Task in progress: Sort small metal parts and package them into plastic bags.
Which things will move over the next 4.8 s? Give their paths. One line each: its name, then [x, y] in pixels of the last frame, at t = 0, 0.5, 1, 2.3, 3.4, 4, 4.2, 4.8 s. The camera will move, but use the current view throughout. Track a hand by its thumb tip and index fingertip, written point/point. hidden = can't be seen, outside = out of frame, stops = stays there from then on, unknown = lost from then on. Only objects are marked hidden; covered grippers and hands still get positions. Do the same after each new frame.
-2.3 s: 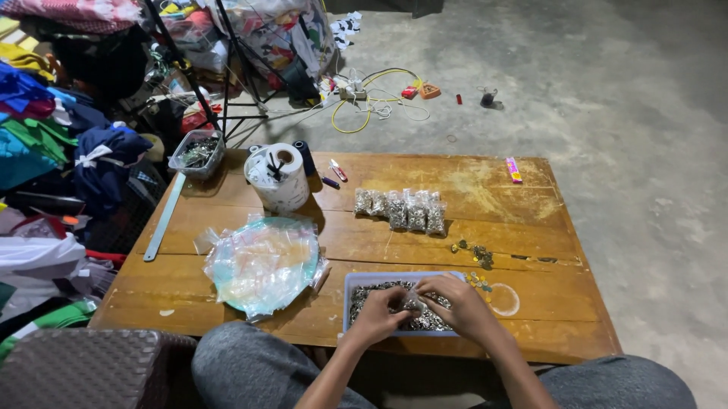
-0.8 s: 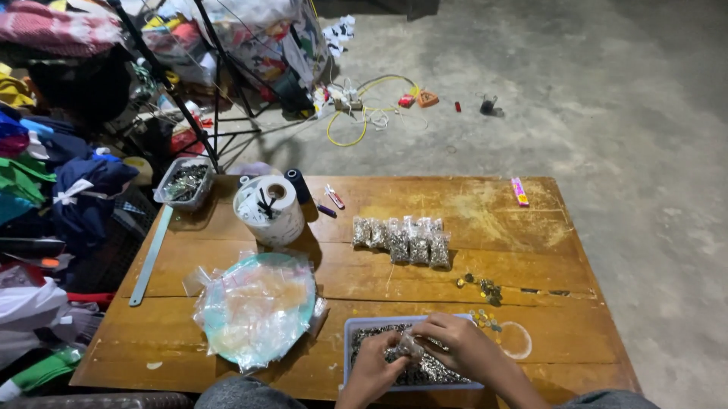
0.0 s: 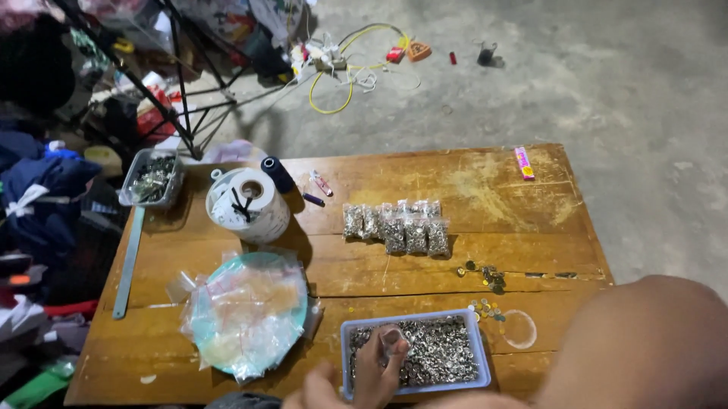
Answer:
small clear plastic bag: [391, 342] [387, 330] [390, 332] [398, 348] [395, 339] [401, 340] [414, 338] [403, 341]
left hand: [406, 342]/[405, 340] [398, 328]/[395, 325] [405, 334]/[404, 325] [408, 351]/[404, 338] [411, 345]/[409, 332] [415, 346]/[413, 340] [421, 350]/[417, 340] [417, 347]/[411, 339]

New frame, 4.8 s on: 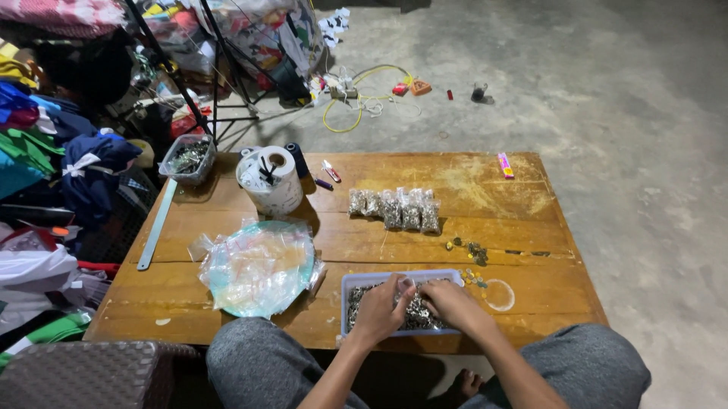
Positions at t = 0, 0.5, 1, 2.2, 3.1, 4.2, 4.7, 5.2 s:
small clear plastic bag: [404, 287] [413, 289] [413, 293] [408, 277] [408, 280] [403, 277] [403, 276] [391, 271]
left hand: [415, 290]/[410, 289] [416, 300]/[410, 289] [420, 306]/[418, 286] [416, 285]/[410, 274] [416, 290]/[408, 281] [412, 275]/[410, 272] [412, 284]/[409, 272] [401, 278]/[399, 268]
right hand: [426, 305]/[423, 306] [428, 291]/[427, 295] [419, 282]/[418, 274] [407, 277]/[401, 294] [435, 294]/[419, 285] [415, 303]/[410, 292] [424, 290]/[415, 283] [442, 286]/[430, 281]

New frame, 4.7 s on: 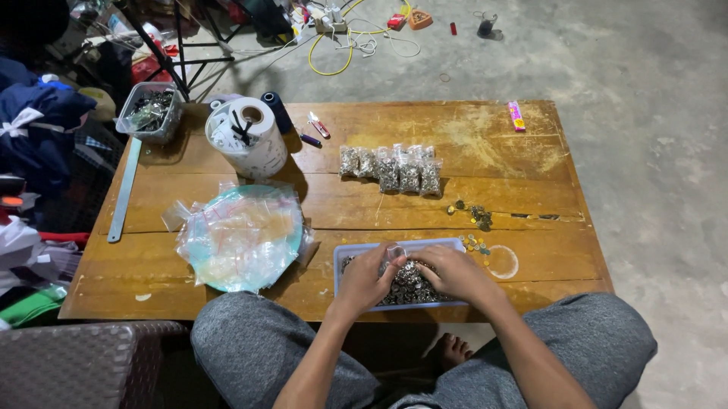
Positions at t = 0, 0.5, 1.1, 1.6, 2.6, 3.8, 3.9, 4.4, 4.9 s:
small clear plastic bag: [394, 256] [381, 250] [389, 256] [394, 258] [398, 264] [406, 276] [405, 275] [405, 270] [399, 269]
left hand: [404, 264]/[400, 250] [392, 258]/[390, 246] [402, 265]/[396, 251] [404, 267]/[401, 260] [410, 280]/[406, 257] [405, 281]/[409, 263] [404, 283]/[407, 261] [407, 282]/[408, 259] [412, 281]/[400, 265]
right hand: [417, 269]/[407, 260] [436, 261]/[424, 256] [425, 275]/[416, 260] [422, 265]/[413, 254] [424, 265]/[417, 254] [415, 272]/[416, 268] [414, 273]/[416, 268] [424, 265]/[417, 257] [412, 267]/[406, 257]

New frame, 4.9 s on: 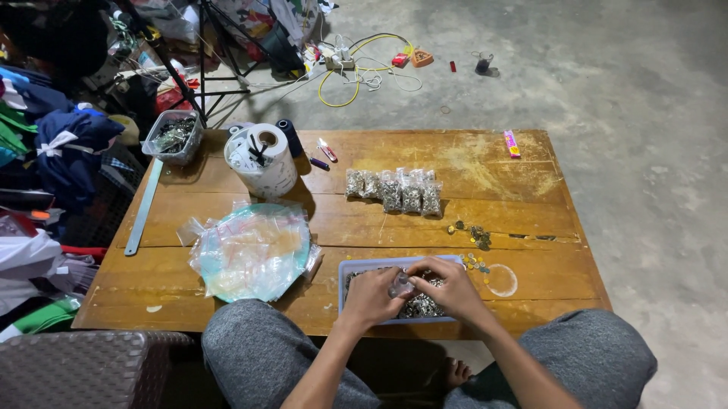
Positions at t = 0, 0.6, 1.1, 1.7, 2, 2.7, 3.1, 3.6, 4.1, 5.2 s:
small clear plastic bag: [399, 285] [397, 286] [399, 291] [390, 281] [388, 272] [391, 275] [402, 286] [402, 283] [397, 282] [406, 291]
left hand: [412, 297]/[401, 282] [406, 296]/[399, 284] [418, 311]/[410, 288] [400, 288]/[400, 275] [402, 280]/[400, 275] [410, 282]/[401, 276] [417, 298]/[403, 290] [415, 291]/[413, 283] [413, 288]/[409, 283] [419, 300]/[412, 291]
right hand: [412, 282]/[406, 272] [406, 296]/[399, 288] [416, 299]/[404, 290] [443, 271]/[431, 252] [426, 296]/[417, 280] [424, 295]/[418, 290] [418, 282]/[414, 269] [423, 276]/[417, 266] [421, 297]/[419, 288] [415, 287]/[410, 277]

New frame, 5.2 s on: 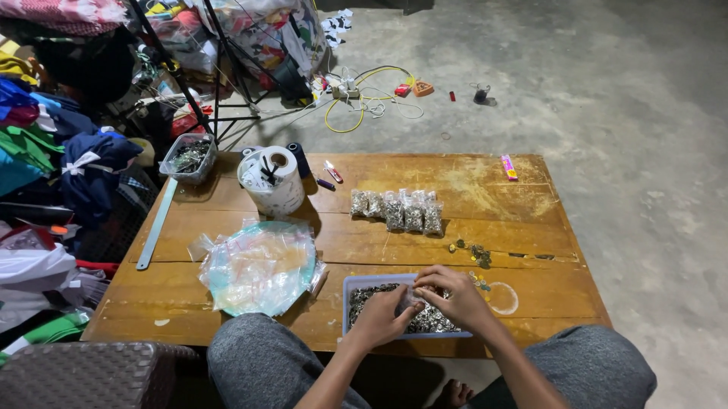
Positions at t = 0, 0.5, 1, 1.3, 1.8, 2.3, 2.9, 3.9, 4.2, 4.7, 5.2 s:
small clear plastic bag: [409, 299] [413, 302] [398, 279] [400, 285] [410, 294] [409, 297] [411, 291] [405, 294] [405, 288] [398, 284] [397, 287]
left hand: [422, 307]/[415, 300] [423, 324]/[423, 300] [417, 296]/[412, 278] [415, 293]/[412, 281] [421, 305]/[410, 294] [417, 308]/[415, 293] [422, 303]/[415, 291] [412, 301]/[410, 285] [419, 300]/[413, 286] [413, 297]/[407, 279] [411, 292]/[409, 280]
right hand: [418, 295]/[413, 286] [422, 296]/[417, 290] [422, 308]/[417, 300] [424, 305]/[418, 298] [427, 286]/[421, 279] [422, 291]/[414, 279] [427, 279]/[419, 271] [419, 289]/[415, 281] [429, 276]/[425, 270] [424, 315]/[420, 302] [421, 297]/[414, 292]

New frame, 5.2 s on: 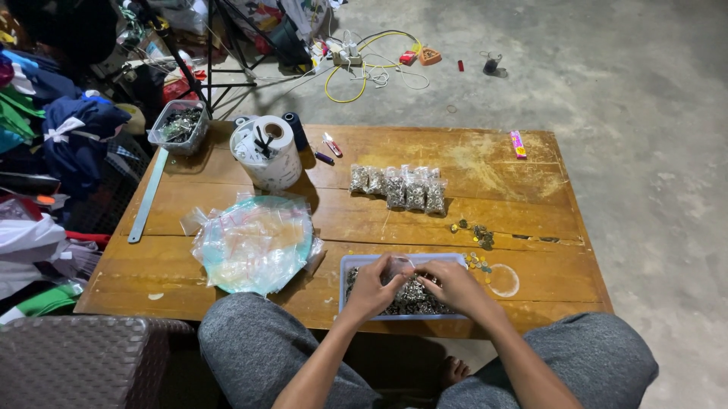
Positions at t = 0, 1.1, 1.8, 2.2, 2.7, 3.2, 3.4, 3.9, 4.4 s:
small clear plastic bag: [397, 270] [402, 274] [403, 282] [404, 284] [411, 290] [409, 294] [406, 290] [404, 288] [401, 277]
left hand: [412, 276]/[410, 264] [412, 280]/[408, 271] [414, 287]/[415, 275] [409, 285]/[413, 275] [412, 296]/[416, 279] [405, 299]/[413, 285] [404, 296]/[410, 279] [414, 299]/[404, 289] [414, 296]/[404, 285]

